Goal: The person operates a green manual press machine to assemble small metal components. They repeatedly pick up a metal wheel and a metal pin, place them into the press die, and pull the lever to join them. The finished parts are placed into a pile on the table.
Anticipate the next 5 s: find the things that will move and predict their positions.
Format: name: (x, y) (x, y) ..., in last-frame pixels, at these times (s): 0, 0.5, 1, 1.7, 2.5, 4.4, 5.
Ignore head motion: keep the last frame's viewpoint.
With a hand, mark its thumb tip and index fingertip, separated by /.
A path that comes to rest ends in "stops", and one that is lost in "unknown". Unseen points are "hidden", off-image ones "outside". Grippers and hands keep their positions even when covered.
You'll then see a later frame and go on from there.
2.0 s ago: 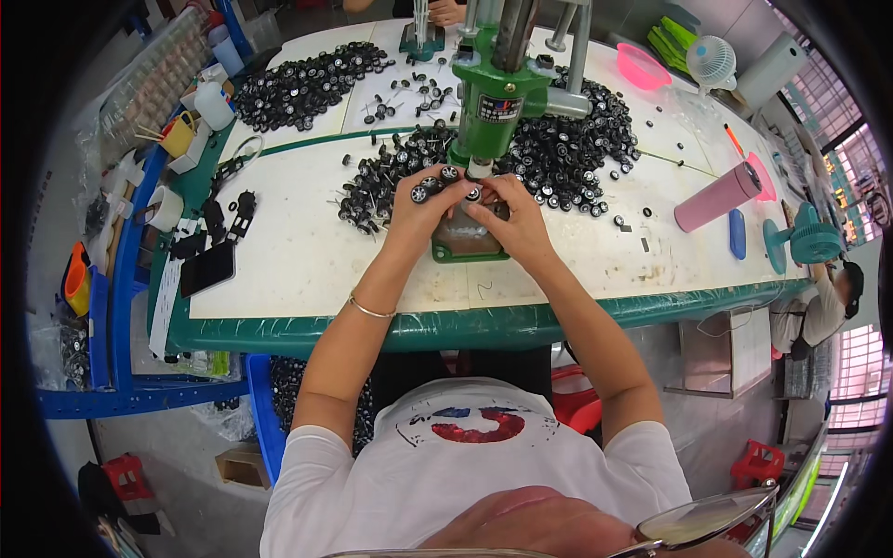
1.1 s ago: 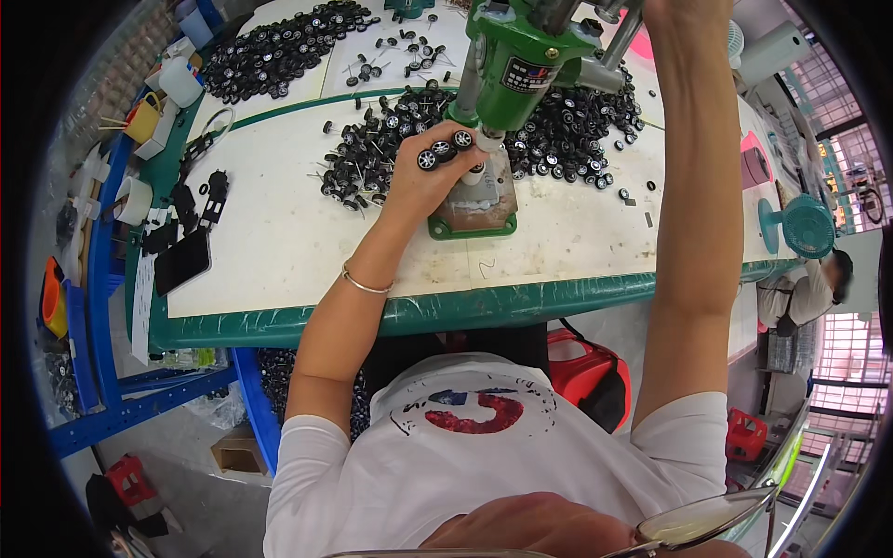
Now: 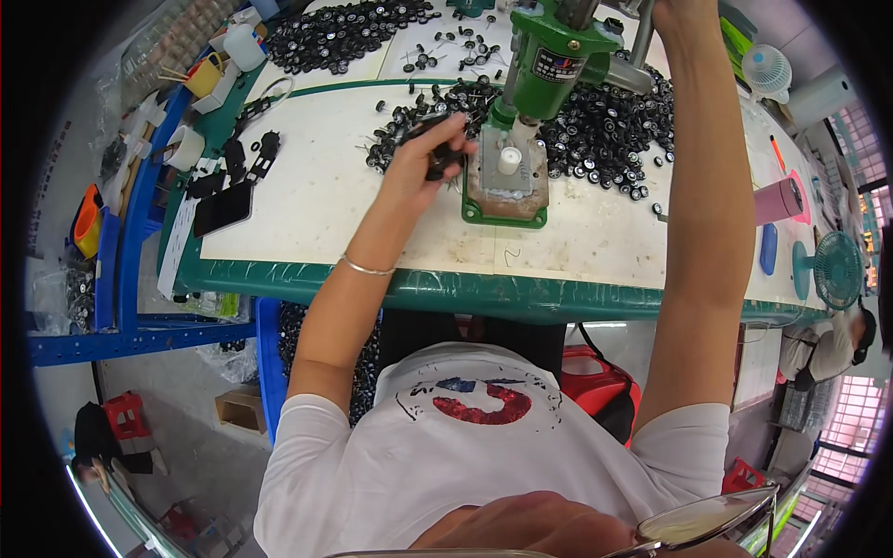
metal press lever: (643, 35) (645, 41) (645, 41) (645, 41) (645, 41) (663, 47) (643, 40)
bunch of black wheels on axles: (437, 144) (402, 193) (399, 179) (445, 164) (451, 149) (467, 137) (405, 211)
left hand: (458, 122)/(461, 134) (421, 191)/(421, 181) (441, 187)/(441, 170) (475, 156)/(483, 141) (490, 145)/(498, 140) (504, 141)/(508, 134) (423, 211)/(431, 193)
right hand: outside (626, 151)/(621, 147) (591, 190)/(594, 185) (512, 165)/(514, 150) (603, 153)/(596, 134) unknown

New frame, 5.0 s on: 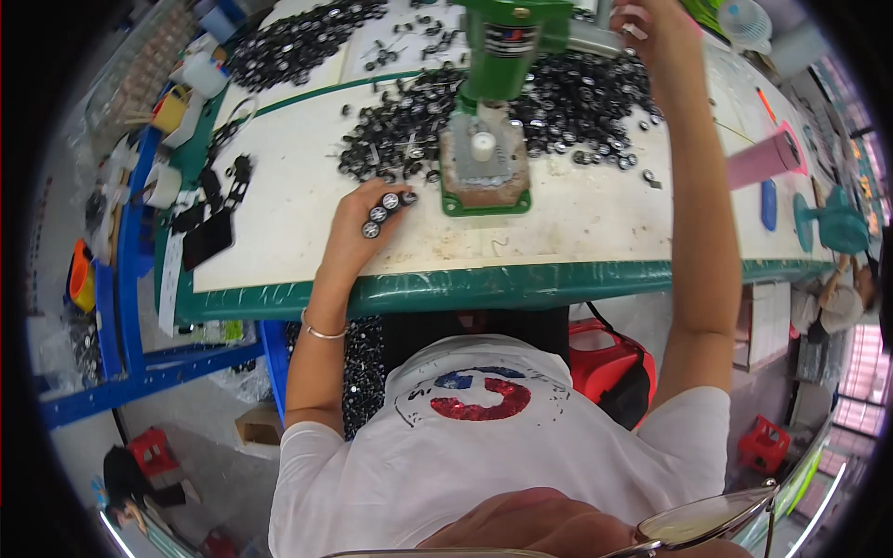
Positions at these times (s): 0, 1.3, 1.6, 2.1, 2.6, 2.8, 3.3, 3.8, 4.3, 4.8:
metal press lever: (604, 11) (604, 11) (604, 11) (604, 11) outside outside outside (601, 5) stops
bunch of black wheels on axles: (385, 211) (422, 150) (429, 139) (443, 123) (445, 125) (443, 127) (441, 128) (383, 180) (388, 185) (372, 160)
small black toy wheel: hidden hidden hidden hidden hidden hidden hidden hidden (594, 157) (544, 135)
left hand: (404, 208)/(409, 188) (461, 146)/(463, 143) (472, 139)/(470, 140) (488, 129)/(487, 117) (492, 130)/(489, 120) (492, 132)/(488, 121) (489, 132)/(489, 123) (417, 178)/(410, 173) (413, 178)/(407, 166) (416, 155)/(407, 136)
right hand: outside (494, 133)/(486, 129) (516, 118)/(502, 118) outside unknown

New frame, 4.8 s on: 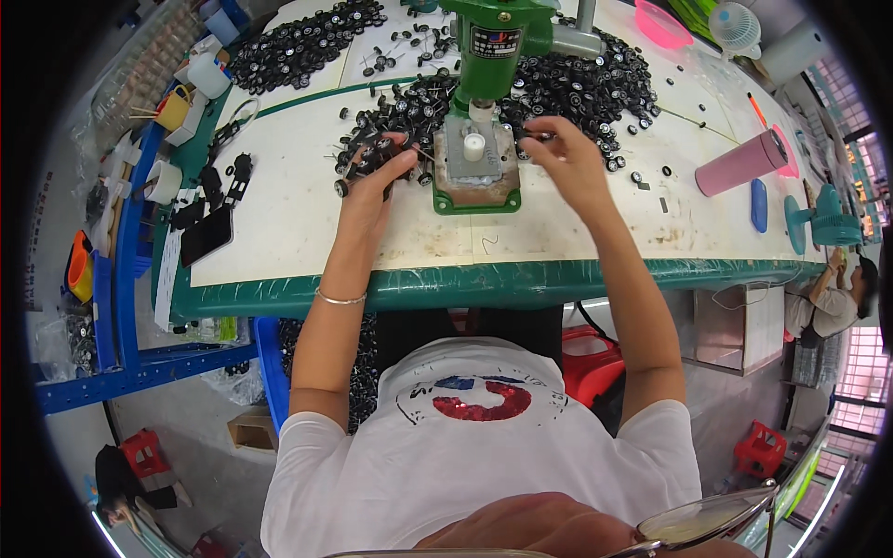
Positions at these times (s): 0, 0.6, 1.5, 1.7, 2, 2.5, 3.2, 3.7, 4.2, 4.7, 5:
metal press lever: (586, 14) (586, 14) outside (572, 2) outside (561, 0) outside outside (588, 3) stops
bunch of black wheels on axles: (367, 162) (423, 127) (435, 118) (435, 119) (437, 117) (437, 127) (435, 125) (342, 193) hidden hidden hidden
small black toy wheel: (532, 138) (474, 140) (476, 144) (476, 144) (476, 144) (476, 144) (476, 144) hidden hidden hidden hidden
left hand: (410, 157)/(401, 139) (465, 133)/(461, 109) (484, 129)/(472, 101) (484, 128)/(472, 101) (484, 130)/(471, 102) (486, 132)/(471, 106) (481, 134)/(474, 113) (356, 200)/(354, 170) (341, 382)/(327, 366) (401, 162)/(395, 148) (388, 175)/(387, 148)
right hand: (524, 147)/(528, 129) (487, 150)/(490, 122) unknown

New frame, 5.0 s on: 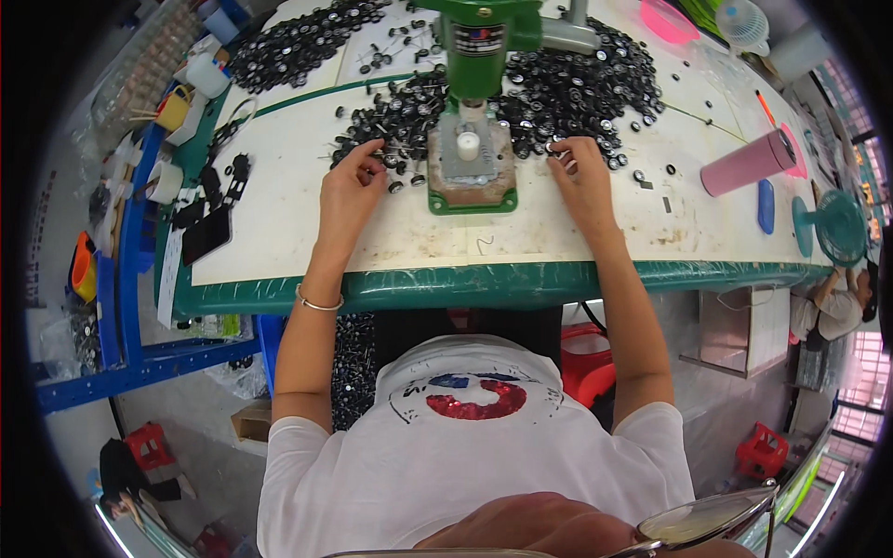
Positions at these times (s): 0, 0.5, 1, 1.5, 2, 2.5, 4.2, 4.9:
small black toy wheel: (554, 151) (470, 135) stops
black wheel with metal axle pin: (377, 158) (431, 140) (434, 140) (399, 116) (402, 83) hidden hidden (425, 97)
left hand: (383, 174)/(381, 147) (424, 149)/(421, 144) (427, 151)/(423, 147) (400, 128)/(399, 121) (410, 94)/(413, 87) (394, 125)/(394, 116) (415, 87)/(413, 84) (416, 90)/(417, 87)
right hand: (552, 162)/(556, 147) (480, 147)/(479, 133) (476, 152)/(478, 130) (462, 323)/(459, 316) (462, 336)/(463, 331) (467, 330)/(467, 328) (479, 331)/(483, 321) (556, 334)/(545, 324)

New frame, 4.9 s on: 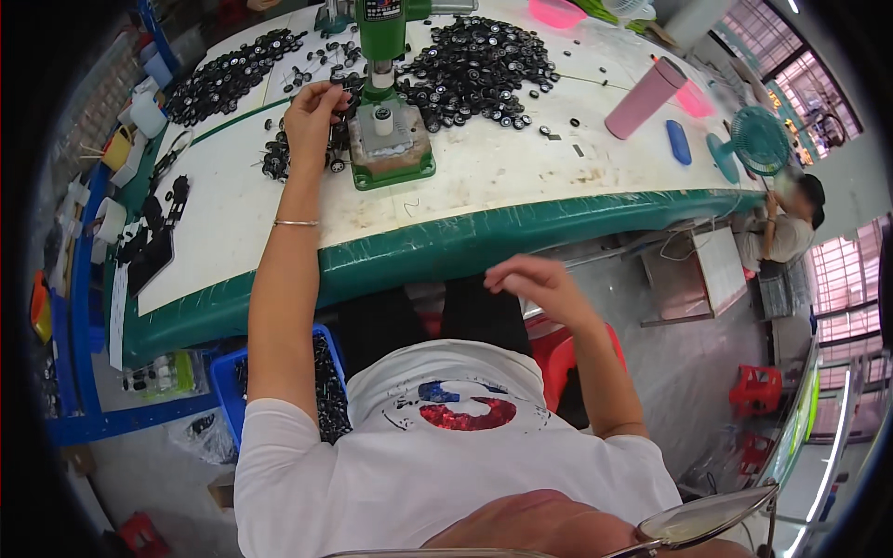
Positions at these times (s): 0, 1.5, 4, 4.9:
black wheel with metal axle pin: (342, 95) (378, 101) (347, 91) (331, 106)
left hand: (334, 88)/(334, 88) (382, 108)/(379, 102) (367, 95)/(366, 87) (337, 134)/(331, 129)
right hand: (503, 282)/(489, 277) (469, 117)/(466, 107) outside (475, 115)/(478, 107)

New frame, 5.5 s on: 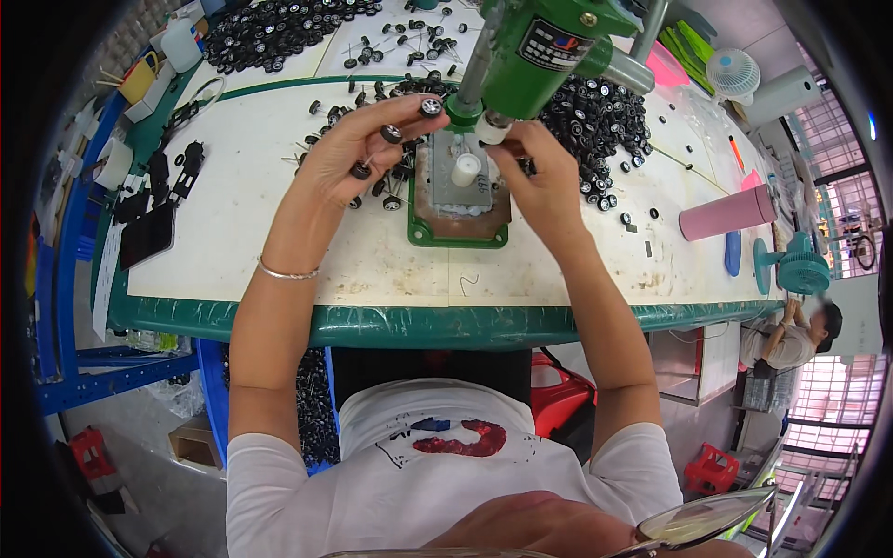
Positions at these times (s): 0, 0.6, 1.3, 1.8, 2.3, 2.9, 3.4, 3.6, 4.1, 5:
metal press lever: (650, 28) (650, 28) (652, 7) (653, 23) (672, 43) (677, 51) (655, 13) (662, 24) (655, 23) (655, 23)
black wheel with metal axle pin: (431, 107) (446, 117) (477, 136) (476, 141) (475, 140) (480, 139) (375, 92) hidden hidden hidden
small black toy wheel: (522, 170) (465, 162) (470, 167) (470, 167) (470, 167) (470, 167) (352, 139) hidden hidden hidden
left hand: (407, 93)/(427, 103) (442, 126)/(447, 120) (484, 152)/(484, 146) (482, 154)/(487, 143) (479, 156)/(485, 146) (482, 156)/(484, 130) (377, 95)/(397, 86) (411, 102)/(418, 106) (395, 173)/(384, 167) (459, 141)/(457, 135)
right hand: (493, 154)/(494, 137) (470, 175)/(467, 153) outside unknown

